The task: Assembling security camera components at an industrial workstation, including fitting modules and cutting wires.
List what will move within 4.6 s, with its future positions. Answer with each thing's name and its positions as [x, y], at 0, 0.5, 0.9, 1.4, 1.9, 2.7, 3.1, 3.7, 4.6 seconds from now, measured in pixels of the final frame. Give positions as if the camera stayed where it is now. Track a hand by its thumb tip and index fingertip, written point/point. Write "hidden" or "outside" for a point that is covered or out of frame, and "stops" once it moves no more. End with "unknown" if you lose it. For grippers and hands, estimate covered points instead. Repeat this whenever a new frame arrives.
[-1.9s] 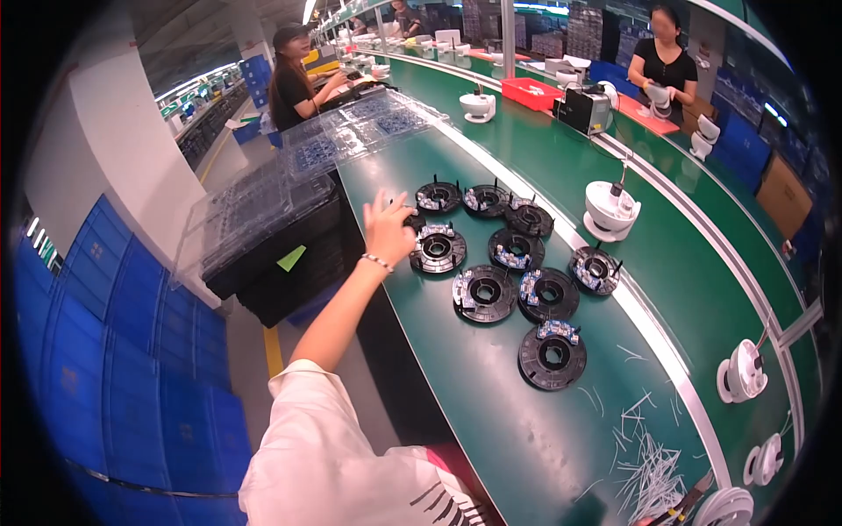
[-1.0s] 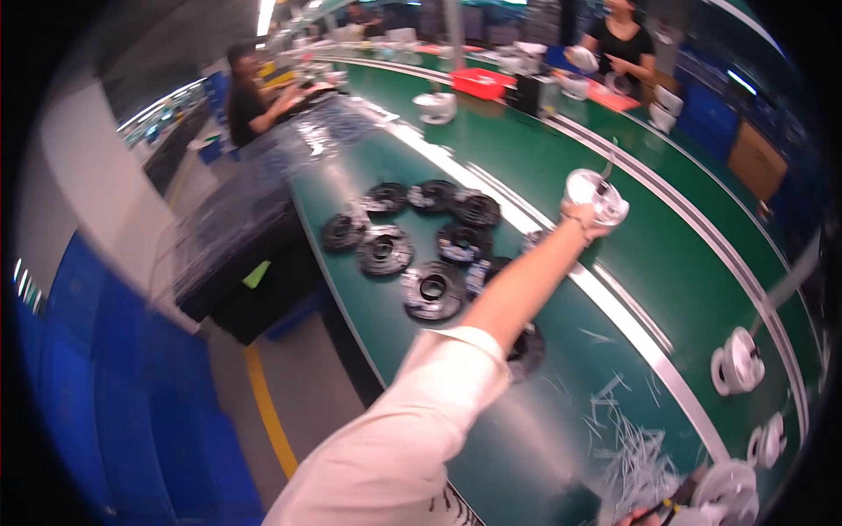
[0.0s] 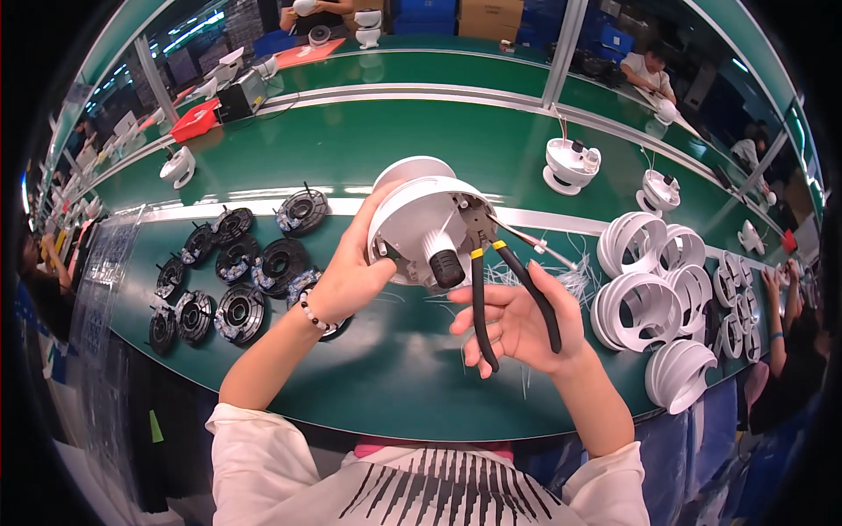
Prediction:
black and yellow cutting pliers: [488, 247] [525, 262] [503, 284] [533, 296] [489, 341] [418, 391] [407, 390] stops
white camera body with wires: [428, 226] [435, 171] [450, 146] [587, 165] stops
white plastic ring cover: hidden hidden hidden hidden hidden [652, 313] [645, 311] [609, 290] [431, 328]
pile of white tie clippings: [553, 279] [553, 279] [553, 279] [553, 279] [531, 294] [554, 288] stops
left hand: [385, 267]/[404, 181] [407, 215]/[404, 141] [444, 152]/[445, 147] [416, 336]/[424, 295] [463, 327]/[469, 284] [410, 309]/[434, 307] [409, 309]/[432, 307] [401, 308]/[422, 305] [406, 286]/[422, 275]
right hand: [534, 256]/[453, 296] [558, 283]/[496, 303] [536, 309]/[482, 317] [567, 323]/[496, 332] [534, 357]/[468, 361] [434, 412]/[439, 372] [645, 314]/[665, 298] [572, 316]/[585, 298] [429, 387]/[420, 325]

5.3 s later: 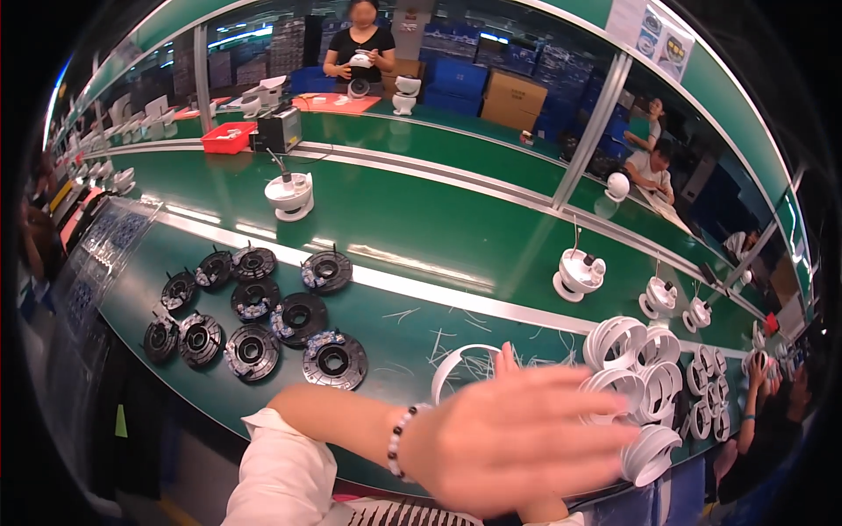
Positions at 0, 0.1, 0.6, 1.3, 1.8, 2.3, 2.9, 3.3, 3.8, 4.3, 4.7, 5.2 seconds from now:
black disc with circuit board: [326, 271] [326, 271] [326, 271] [328, 268] [329, 267] [483, 334] [460, 362] [471, 364] [470, 370] [471, 371] [469, 361] [455, 378]
white plastic ring cover: [470, 380] [468, 382] [467, 380] [497, 373] [493, 378] [512, 347] [505, 362] [482, 368] [472, 373] [475, 373] [471, 362] [459, 377]
left hand: [567, 451]/[600, 449] [616, 522]/[638, 514] outside/[652, 524] [349, 276]/[359, 260] [329, 266]/[317, 245] [486, 351]/[483, 317] [452, 323]/[483, 334] [451, 315]/[494, 341] [457, 326]/[492, 341] [439, 325]/[494, 345] [466, 337]/[495, 338] [445, 323]/[473, 344]
right hand: [442, 405]/[488, 351] [443, 411]/[503, 354] [446, 410]/[507, 351] [464, 399]/[533, 343] [463, 408]/[528, 343] [500, 358]/[535, 326] [506, 379]/[540, 335] [461, 395]/[526, 336] [450, 404]/[517, 337] unknown

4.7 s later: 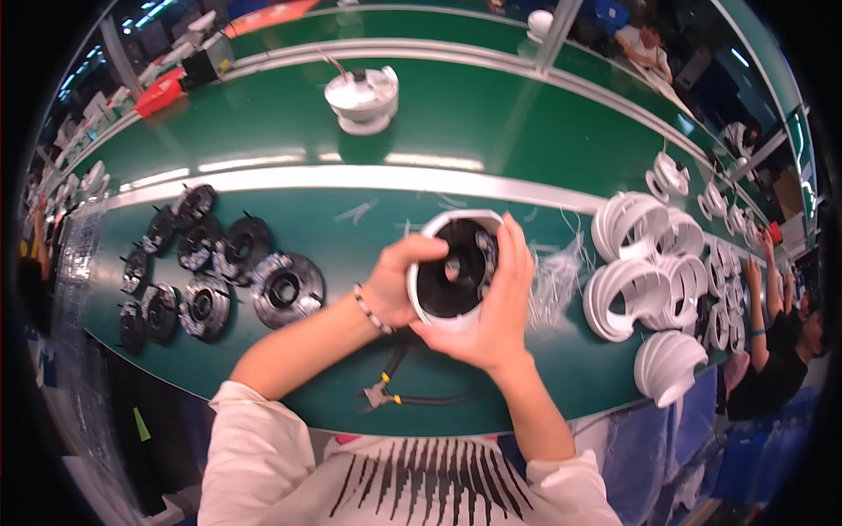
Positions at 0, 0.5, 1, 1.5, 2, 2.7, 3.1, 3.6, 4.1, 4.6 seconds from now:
black and yellow cutting pliers: [391, 389] [391, 389] [391, 389] [391, 389] [401, 393] [597, 248] [592, 223] [581, 222] [581, 223] [588, 224]
white camera body with wires: [363, 100] [363, 100] [363, 100] [363, 100] [363, 100] [466, 108] [540, 126] [577, 192] [580, 194] [570, 191]
black disc with circuit board: [454, 270] [441, 290] [456, 268] [406, 161] [332, 132] [357, 132] stops
white plastic ring cover: [458, 270] [445, 289] [462, 251] [407, 163] [332, 133] [358, 132] stops
left hand: [440, 242]/[483, 237] [412, 225]/[454, 247] [410, 214]/[459, 253] [369, 145]/[393, 159] [306, 122]/[299, 128] [466, 111]/[472, 125] [495, 149]/[501, 135] [504, 203]/[514, 170] [503, 197]/[518, 157] [504, 197]/[516, 167]
right hand: [420, 319]/[509, 225] [488, 316]/[483, 309] [490, 291]/[508, 256] [444, 377]/[451, 289] [446, 402]/[423, 353] [607, 302]/[557, 255] [609, 272]/[556, 228] [604, 256]/[550, 236] [607, 254]/[552, 241] [611, 254]/[560, 240]

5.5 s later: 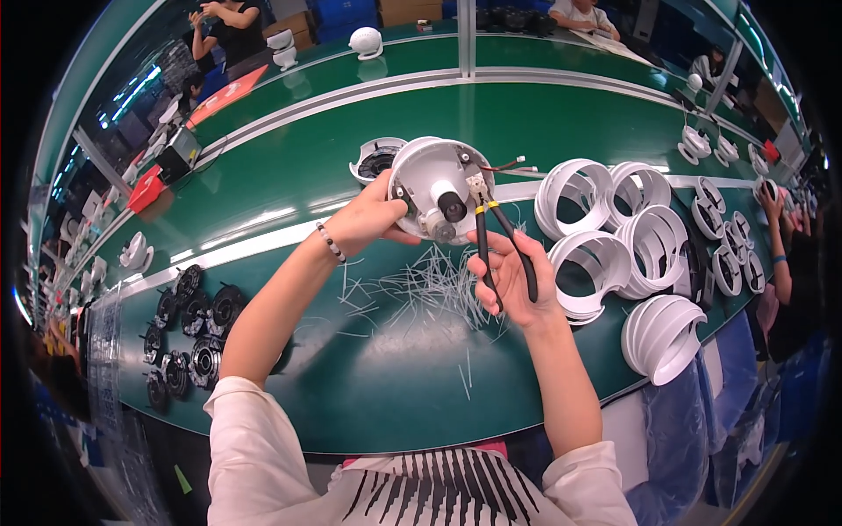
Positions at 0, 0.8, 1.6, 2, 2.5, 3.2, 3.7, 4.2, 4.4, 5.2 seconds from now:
black and yellow cutting pliers: [485, 205] [442, 395] [395, 440] [396, 438] [394, 452] [404, 463] [348, 415] stops
white camera body with wires: [439, 189] [376, 143] [320, 177] stops
black disc with circuit board: [254, 340] [254, 340] [254, 340] [254, 340] [254, 340] [254, 340] [254, 340] [277, 337] [276, 342] [294, 245]
white plastic ring cover: hidden hidden [591, 271] [591, 271] [591, 271] [591, 271] [591, 271] [581, 269] [587, 265] [428, 370]
left hand: [404, 211]/[417, 170] [355, 157]/[310, 116] [369, 203]/[361, 196] [381, 253]/[385, 233] [372, 282]/[346, 250] [359, 281]/[367, 255] [251, 334]/[250, 291] [283, 324]/[284, 298] [296, 328]/[293, 301] [305, 259]/[296, 239]
right hand: [518, 231]/[469, 233] [508, 392]/[438, 384] [454, 434]/[414, 431] [458, 436]/[416, 432] [455, 448]/[413, 444] [456, 453]/[400, 432] [394, 439]/[364, 393] [540, 256]/[561, 233] [567, 225]/[587, 225] [411, 430]/[391, 402]

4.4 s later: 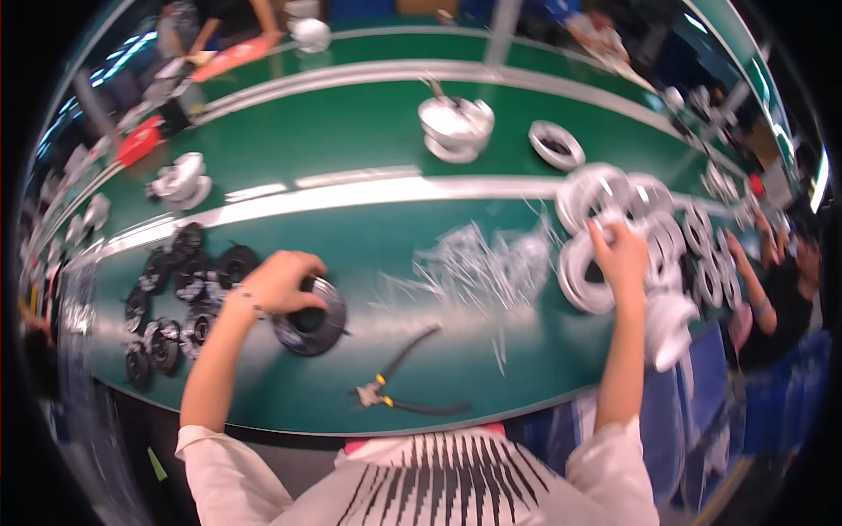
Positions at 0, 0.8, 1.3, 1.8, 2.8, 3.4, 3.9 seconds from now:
black disc with circuit board: [308, 314] [355, 209] [371, 232] [419, 272] [398, 297] [419, 168] [413, 156]
white plastic ring cover: [596, 267] [451, 352] [444, 354] [442, 272] [405, 301] [423, 170] [417, 155]
left hand: [323, 302]/[321, 273] [351, 228]/[338, 208] [373, 258]/[357, 225] [384, 265]/[426, 256] [373, 259]/[419, 264] [417, 140]/[435, 147] [399, 151]/[395, 147]
right hand: [592, 228]/[606, 231] [448, 409]/[431, 380] [442, 398]/[438, 303] [423, 307]/[470, 228] [391, 354]/[421, 242] [422, 374]/[404, 307] [457, 402]/[413, 347]

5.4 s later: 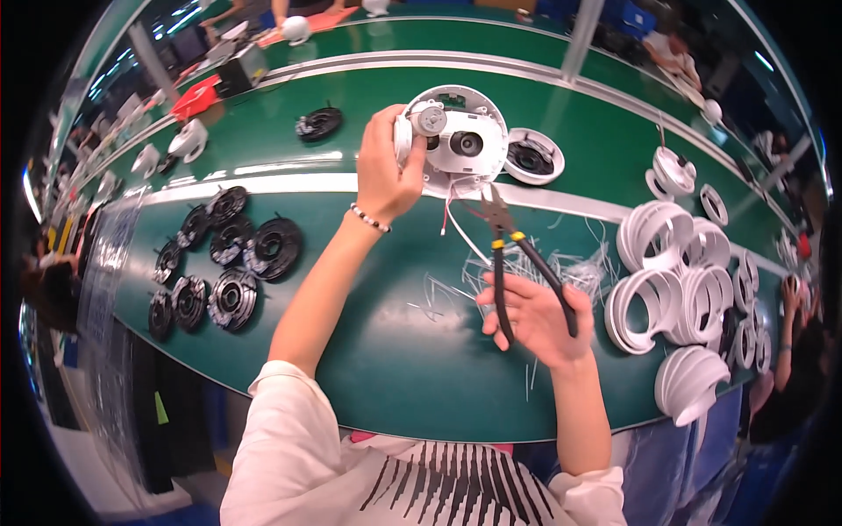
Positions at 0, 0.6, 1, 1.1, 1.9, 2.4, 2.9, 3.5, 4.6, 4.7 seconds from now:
black and yellow cutting pliers: [507, 238] [498, 248] [491, 249] [489, 249] [453, 368] [423, 384] [416, 371] stops
white camera body with wires: [451, 138] [471, 158] [476, 168] [474, 169] [512, 131] [554, 132] stops
black disc with circuit board: [318, 124] [318, 124] [318, 124] [318, 124] [318, 124] [405, 117] [432, 122] [457, 116] [452, 158] [458, 172]
white plastic ring cover: [646, 308] [646, 308] [646, 308] [646, 308] [646, 308] [646, 308] [649, 304] [616, 296] [460, 354] [472, 337]
left hand: [421, 139]/[409, 112] [449, 163]/[444, 120] [456, 177]/[463, 133] [458, 177]/[462, 133] [488, 119]/[465, 122] [400, 114]/[400, 100] [408, 129]/[421, 93] [427, 120]/[422, 105] [465, 184]/[462, 154] [470, 196]/[469, 165]
right hand: [575, 285]/[491, 276] [551, 283]/[492, 287] [535, 285]/[491, 289] [530, 287]/[489, 291] [519, 406]/[471, 343] [465, 426]/[460, 369] [656, 282]/[665, 259] [568, 355]/[571, 325] [451, 397]/[474, 309] [466, 381]/[511, 286]

